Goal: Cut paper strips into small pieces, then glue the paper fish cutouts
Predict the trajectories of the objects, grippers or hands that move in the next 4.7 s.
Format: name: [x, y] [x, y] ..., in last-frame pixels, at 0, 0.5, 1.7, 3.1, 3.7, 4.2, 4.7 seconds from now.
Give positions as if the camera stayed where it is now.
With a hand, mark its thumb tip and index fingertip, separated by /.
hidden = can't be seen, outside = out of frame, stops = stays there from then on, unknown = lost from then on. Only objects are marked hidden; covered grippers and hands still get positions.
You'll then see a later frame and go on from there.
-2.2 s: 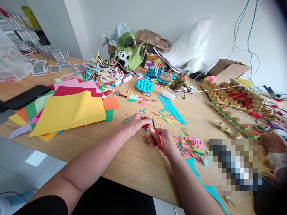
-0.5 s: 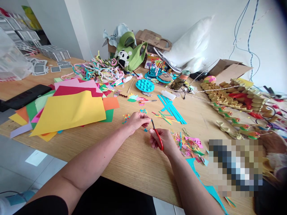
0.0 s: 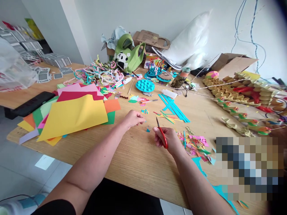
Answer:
red-handled scissors: [162, 133] [164, 132] [167, 130] [171, 129] [170, 129] [163, 132] [161, 133]
small blue paper piece: [148, 130] [148, 130] [150, 129] [158, 126] [158, 127] [155, 121] [155, 120]
left hand: [145, 121]/[144, 122] [133, 120]/[132, 123] [146, 129]/[150, 129] [158, 124]/[155, 124] [157, 128]/[155, 123] [155, 122]/[153, 118] [155, 122]/[153, 117]
right hand: [151, 128]/[156, 138] [152, 126]/[157, 137] [158, 123]/[159, 132] [158, 124]/[160, 126] [158, 124]/[160, 127] [155, 125]/[154, 134] [152, 127]/[152, 138]

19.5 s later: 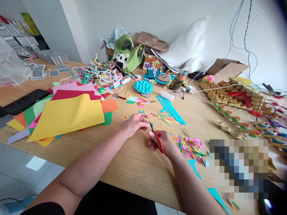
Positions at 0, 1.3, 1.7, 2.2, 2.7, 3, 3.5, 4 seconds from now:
red-handled scissors: [157, 137] [157, 137] [157, 137] [157, 137] [161, 133] [163, 131] stops
left hand: [151, 125]/[149, 118] [150, 125]/[149, 118] [150, 125]/[149, 118] [149, 124]/[148, 118] [149, 124]/[147, 117] [151, 128]/[151, 119] [152, 129]/[152, 121] [133, 120]/[135, 114]
right hand: [146, 133]/[150, 142] [146, 132]/[150, 142] [145, 133]/[151, 142] [145, 133]/[152, 142] [150, 128]/[153, 136] [151, 129]/[154, 130] [151, 130]/[154, 129] [152, 128]/[155, 130]

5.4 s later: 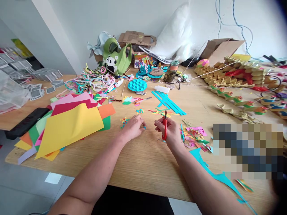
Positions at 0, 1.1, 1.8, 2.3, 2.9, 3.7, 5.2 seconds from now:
red-handled scissors: [165, 124] [162, 126] [161, 128] [159, 128] [160, 128] [157, 128] [162, 127]
small blue paper piece: [145, 127] [151, 126] [149, 121] [151, 123] [148, 121] [140, 114] [149, 120]
left hand: [144, 129]/[146, 127] [153, 128]/[150, 125] [151, 125]/[148, 123] [151, 124]/[148, 124] [149, 122]/[146, 123] [143, 116]/[140, 116] [150, 120]/[149, 122]
right hand: [154, 120]/[157, 124] [151, 124]/[154, 125] [149, 126]/[152, 125] [147, 128]/[151, 127] [149, 129]/[153, 128] [159, 127]/[158, 127] [149, 124]/[153, 128]

